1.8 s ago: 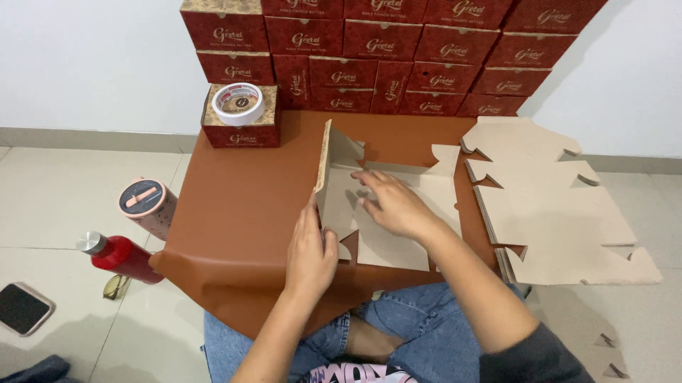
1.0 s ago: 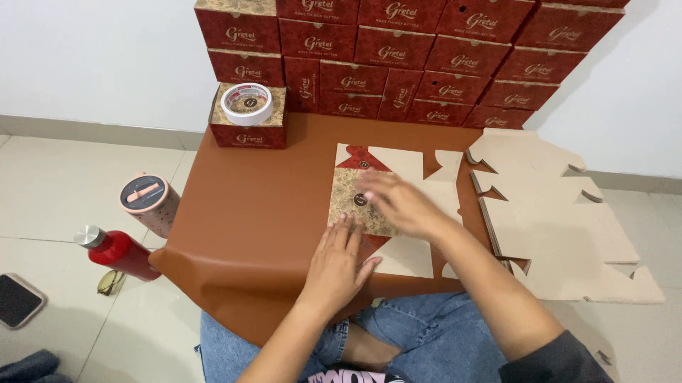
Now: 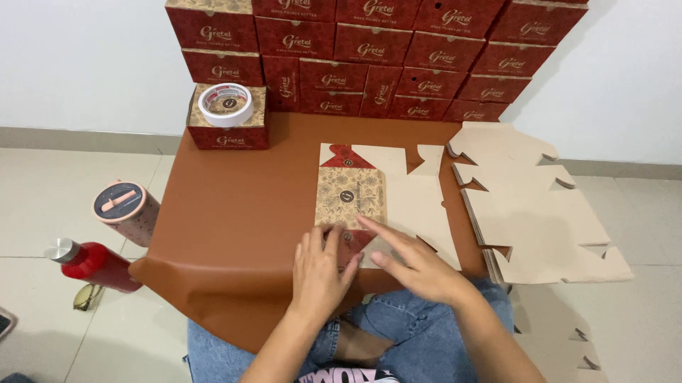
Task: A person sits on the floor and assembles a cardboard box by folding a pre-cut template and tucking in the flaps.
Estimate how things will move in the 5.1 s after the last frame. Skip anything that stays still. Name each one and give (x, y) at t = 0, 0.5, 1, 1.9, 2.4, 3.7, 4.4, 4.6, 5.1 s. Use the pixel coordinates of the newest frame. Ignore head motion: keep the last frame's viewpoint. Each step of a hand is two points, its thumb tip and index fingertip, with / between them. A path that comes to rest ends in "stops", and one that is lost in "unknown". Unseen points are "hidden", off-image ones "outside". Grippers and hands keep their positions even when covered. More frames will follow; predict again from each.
red and tan cardboard box template: (380, 206) (374, 206) (341, 217) (332, 207) (327, 204) (366, 208) (359, 203) (356, 202) (360, 206)
left hand: (357, 256)/(341, 225) (297, 219)/(295, 219) (356, 304)/(351, 241) (359, 243)/(366, 240) (362, 236)/(365, 244) (354, 295)/(373, 271) (338, 271)/(332, 275) (334, 268)/(334, 266) (325, 260)/(324, 257)
right hand: (374, 255)/(360, 221) (426, 284)/(427, 250) (445, 294)/(427, 265) (431, 249)/(425, 247) (401, 239)/(390, 238) (390, 318)/(381, 279) (366, 253)/(365, 248) (368, 242)/(362, 240) (363, 248)/(349, 243)

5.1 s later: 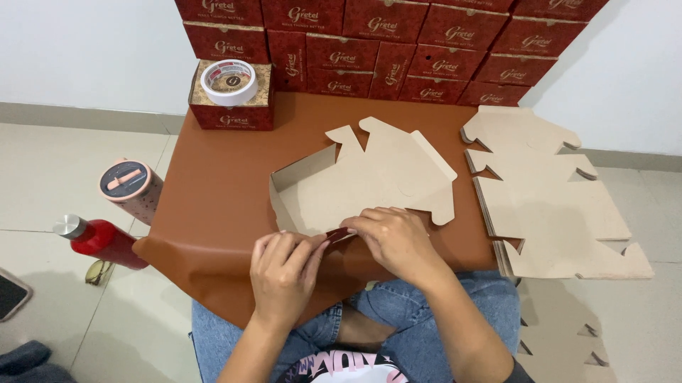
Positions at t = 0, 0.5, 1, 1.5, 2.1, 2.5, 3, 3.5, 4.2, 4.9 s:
red and tan cardboard box template: (360, 186) (368, 190) (366, 189) (365, 181) (341, 181) (344, 174) (362, 190) (355, 190) (357, 188) (362, 188)
left hand: (322, 241)/(321, 238) (327, 238)/(332, 219) (327, 236)/(332, 222) (327, 237)/(334, 224) (352, 261)/(336, 232) (321, 269)/(342, 243) (315, 246)/(324, 233) (335, 231)/(333, 229) (356, 238)/(366, 217) (330, 209)/(339, 203)
right hand: (362, 230)/(348, 225) (393, 240)/(387, 215) (413, 233)/(406, 230) (368, 225)/(363, 225) (370, 229)/(360, 223) (369, 263)/(356, 241) (378, 262)/(384, 253) (381, 255)/(380, 256) (377, 260)/(376, 260) (413, 246)/(407, 229)

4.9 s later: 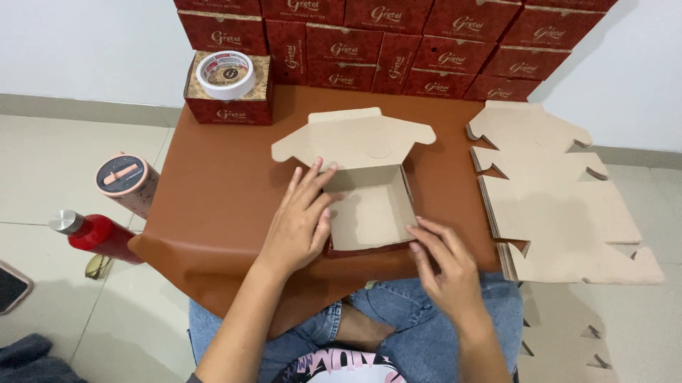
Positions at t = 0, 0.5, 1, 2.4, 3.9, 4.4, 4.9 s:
red and tan cardboard box template: (362, 186) (362, 186) (363, 183) (371, 204) stops
left hand: (330, 208)/(339, 201) (259, 134)/(289, 132) (324, 122)/(328, 118) (346, 202)/(328, 157) (342, 232)/(352, 212) (337, 236)/(331, 200) (346, 249)/(337, 201)
right hand: (416, 245)/(409, 228) (476, 146)/(440, 144) (431, 115)/(408, 125) (389, 204)/(425, 168) (410, 229)/(399, 212) (416, 223)/(404, 208) (417, 221)/(401, 210)

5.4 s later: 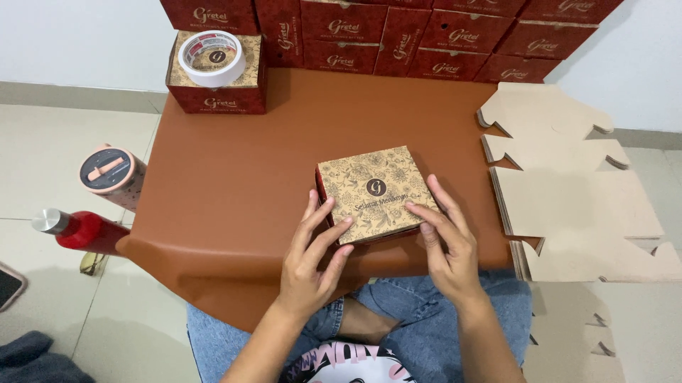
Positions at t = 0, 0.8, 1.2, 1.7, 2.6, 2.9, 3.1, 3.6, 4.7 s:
red and tan cardboard box template: (373, 196) (371, 196) (373, 194) (373, 181) outside outside outside outside outside
left hand: (350, 244)/(353, 219) (344, 239)/(351, 209) (344, 239)/(349, 207) (344, 229)/(307, 189) outside outside outside outside (366, 156)/(348, 122)
right hand: (425, 221)/(406, 206) (411, 228)/(402, 204) (410, 229)/(402, 205) (393, 226)/(429, 188) outside outside outside outside (393, 156)/(408, 132)

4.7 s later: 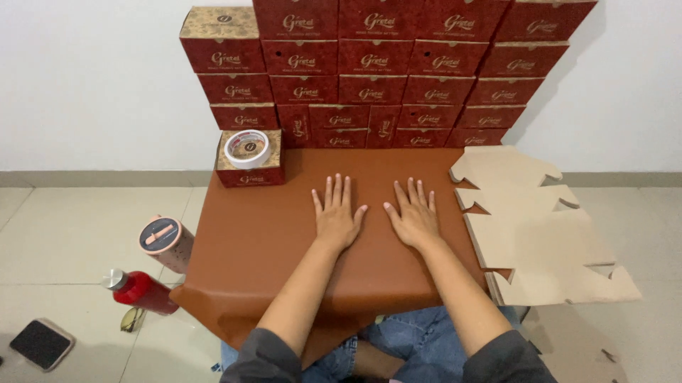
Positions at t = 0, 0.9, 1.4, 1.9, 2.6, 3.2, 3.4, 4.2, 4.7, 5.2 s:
red and tan cardboard box template: (535, 223) (535, 223) (541, 222) (543, 221) (524, 234) (373, 229) (378, 229) (357, 212) (361, 210) (362, 212)
left hand: (364, 207)/(347, 180) (365, 205)/(350, 185) (489, 275)/(492, 242) (502, 289)/(489, 247) (493, 300)/(486, 256) (327, 318)/(303, 304) (324, 310)/(339, 277) (314, 268)/(308, 262) (316, 261)/(322, 249) (302, 262)/(315, 246)
right hand: (386, 204)/(398, 185) (393, 209)/(405, 187) (505, 259)/(520, 241) (501, 262)/(518, 247) (518, 257)/(520, 241) (325, 275)/(329, 251) (378, 326)/(389, 266) (395, 259)/(393, 251) (387, 263)/(387, 239) (311, 288)/(325, 249)

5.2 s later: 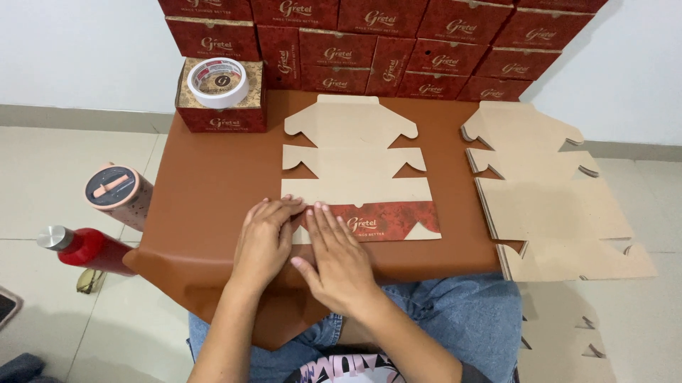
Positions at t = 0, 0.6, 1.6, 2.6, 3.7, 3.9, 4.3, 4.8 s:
red and tan cardboard box template: (356, 172) (356, 173) (357, 209) (354, 190) (337, 206) (349, 181) (352, 224) (349, 194)
left hand: (285, 224)/(301, 206) (293, 222)/(306, 210) (274, 265)/(299, 245) (294, 200)/(296, 175) (305, 204)/(288, 138) (307, 189)/(295, 144) (289, 240)/(312, 219) (302, 195)/(288, 184)
right hand: (296, 255)/(313, 211) (346, 244)/(359, 204) (449, 267)/(428, 246) (299, 228)/(312, 187) (403, 192)/(400, 149) (415, 166)/(409, 134) (438, 230)/(411, 228) (404, 188)/(409, 179)

